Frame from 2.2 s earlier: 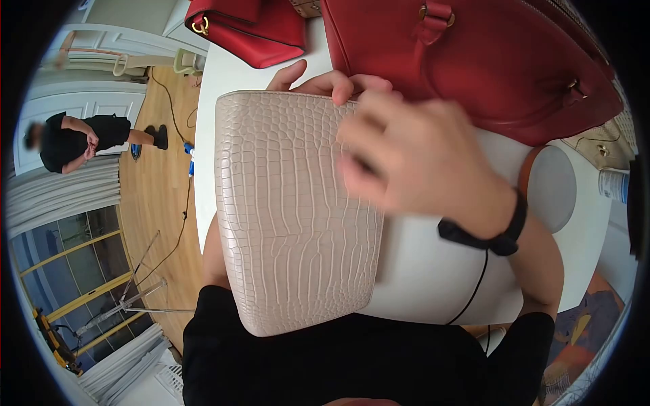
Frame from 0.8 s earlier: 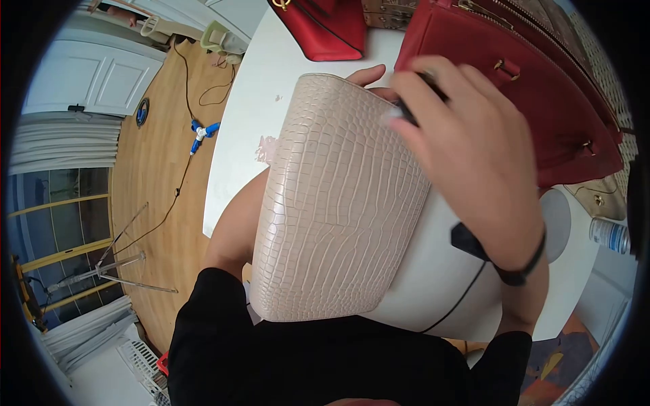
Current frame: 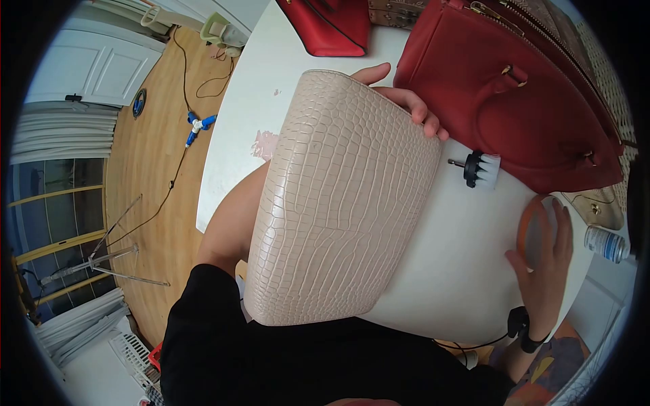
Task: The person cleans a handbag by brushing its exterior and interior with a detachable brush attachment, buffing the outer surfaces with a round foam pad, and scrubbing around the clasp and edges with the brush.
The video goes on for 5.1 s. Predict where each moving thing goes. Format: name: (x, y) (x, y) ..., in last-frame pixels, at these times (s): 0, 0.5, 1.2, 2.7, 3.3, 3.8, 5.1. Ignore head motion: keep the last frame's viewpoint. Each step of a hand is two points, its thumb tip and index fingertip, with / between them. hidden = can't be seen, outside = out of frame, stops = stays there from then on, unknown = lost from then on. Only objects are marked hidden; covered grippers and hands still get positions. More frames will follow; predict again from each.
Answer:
beige crocodile-pattern handbag: (338, 201) (344, 217) (295, 272) (302, 232) (297, 215) (324, 195) (313, 212)
round orange and gray foam pad: (538, 231) (534, 229) (283, 181) (319, 131) (339, 158) (335, 266) (376, 166)
left hand: (383, 63)/(407, 123) (390, 69)/(420, 140) (386, 68)/(412, 145) (377, 62)/(410, 133) (387, 60)/(413, 125) (344, 45)/(378, 95) (331, 119)/(351, 110)
right hand: (525, 250)/(541, 208) (518, 245)/(551, 197) (290, 258)/(239, 167) (312, 174)/(290, 100) (331, 193)/(318, 124) (301, 307)/(290, 281) (359, 186)/(362, 137)

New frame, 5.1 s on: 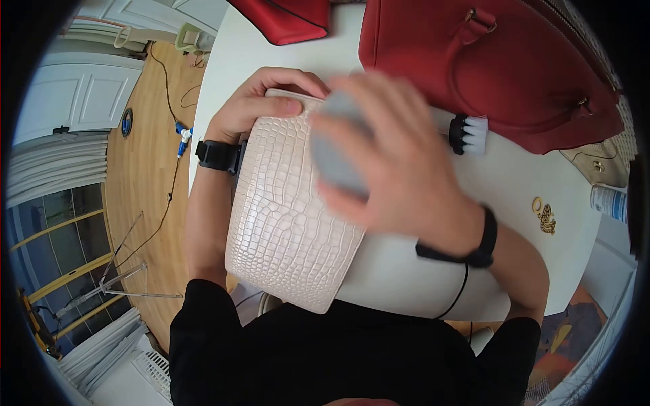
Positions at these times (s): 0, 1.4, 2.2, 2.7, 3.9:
beige crocodile-pattern handbag: (297, 203) (317, 187) (350, 202) (337, 198) (291, 199)
round orange and gray foam pad: (347, 144) (409, 189) (408, 195) (442, 224) (535, 180)
left hand: (300, 105)/(321, 92) (279, 91)/(299, 78) (337, 155)/(369, 97) (422, 131)/(397, 113) (291, 38)/(352, 59)
right hand: (336, 169)/(329, 116) (396, 227)/(409, 164) (398, 231)/(408, 178) (438, 259)/(444, 226) (468, 150)/(455, 125)

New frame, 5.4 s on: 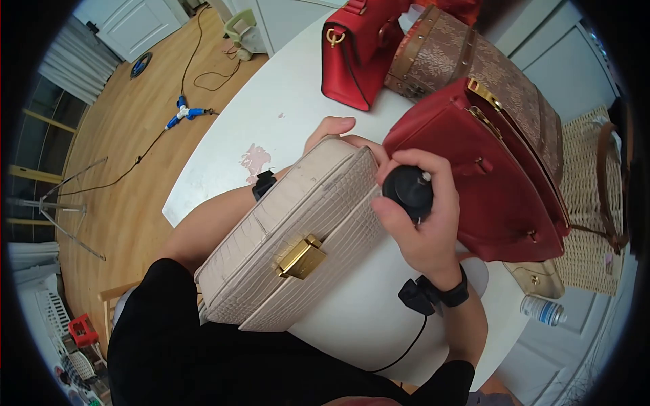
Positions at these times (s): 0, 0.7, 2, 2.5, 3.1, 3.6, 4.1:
black drill brush with white bristles: (408, 191) (371, 242) (367, 246) (336, 257) (333, 251) (357, 244) (335, 255)
left hand: (340, 113)/(382, 169) (371, 148)/(386, 192) (377, 153)/(387, 195) (377, 152)/(387, 198) (372, 153)/(386, 193) (376, 153)/(387, 193) (376, 157)/(392, 197)
right hand: (366, 203)/(394, 157) (319, 270)/(362, 202) (330, 295)/(362, 204) (309, 293)/(331, 230) (297, 283)/(326, 222) (321, 297)/(349, 207) (295, 298)/(323, 225)

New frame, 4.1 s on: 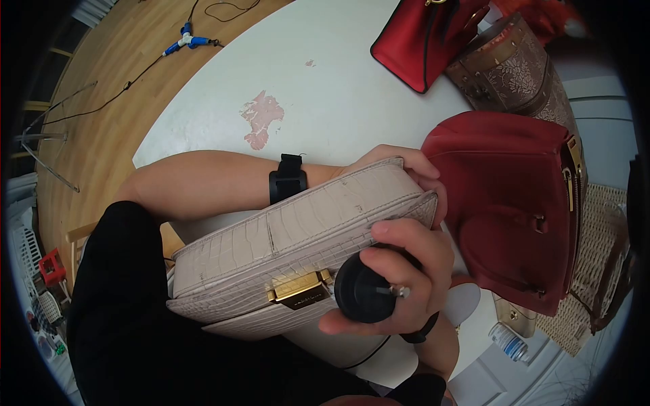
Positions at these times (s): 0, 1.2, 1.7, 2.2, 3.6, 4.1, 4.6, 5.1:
left hand: (430, 161)/(432, 214) (437, 166)/(436, 221) (409, 189)/(458, 167) (432, 165)/(429, 217) (432, 163)/(430, 217) (426, 156)/(428, 207) (420, 162)/(423, 210) (431, 164)/(431, 214)
right hand: (304, 331)/(365, 254) (307, 317)/(352, 268) (323, 317)/(384, 246) (317, 310)/(363, 260) (321, 314)/(358, 269) (318, 320)/(374, 254) (317, 319)/(366, 261) (318, 322)/(370, 261)

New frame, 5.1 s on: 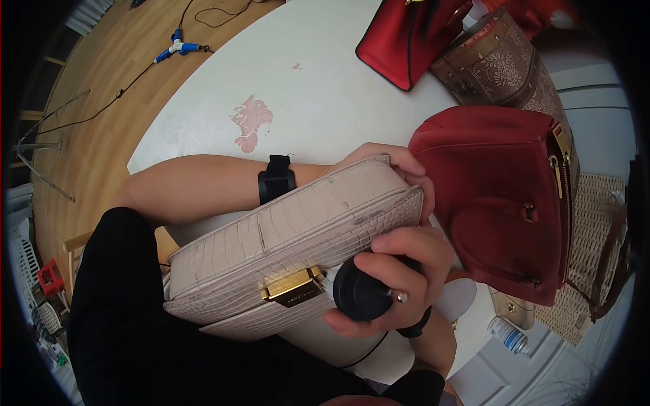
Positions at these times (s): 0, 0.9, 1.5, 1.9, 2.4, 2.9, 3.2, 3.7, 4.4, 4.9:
black drill brush with white bristles: (361, 288) (358, 288) (359, 284) (354, 286) (353, 290) (350, 289) (351, 287) (347, 290) (342, 296) (341, 296)
right hand: (311, 317)/(358, 255) (315, 304)/(355, 262) (312, 299)/(365, 254) (305, 311)/(357, 257) (309, 302)/(351, 263) (308, 301)/(347, 262) (308, 298)/(347, 259) (307, 303)/(342, 263) (309, 307)/(342, 274) (309, 307)/(340, 274)

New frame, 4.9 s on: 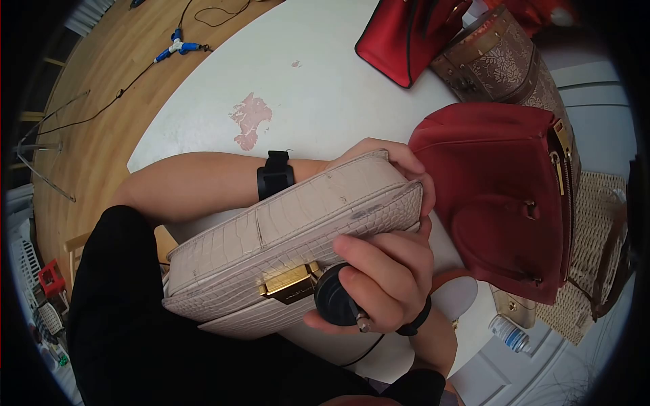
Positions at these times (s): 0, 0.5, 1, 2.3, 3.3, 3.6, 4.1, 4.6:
black drill brush with white bristles: (340, 294) (338, 296) (336, 297) (339, 295) (412, 250) (416, 253) (421, 256) (355, 293)
left hand: (416, 163)/(419, 211) (417, 163)/(419, 211) (417, 162)/(420, 212) (417, 161)/(420, 211) (411, 161)/(414, 188) (409, 155)/(412, 189) (408, 161)/(416, 189) (408, 154)/(409, 192)
right hand: (308, 305)/(339, 272) (308, 307)/(335, 278) (306, 308)/(332, 280) (307, 302)/(331, 272) (359, 265)/(417, 225) (363, 258)/(424, 220) (365, 283)/(427, 223) (338, 311)/(367, 274)

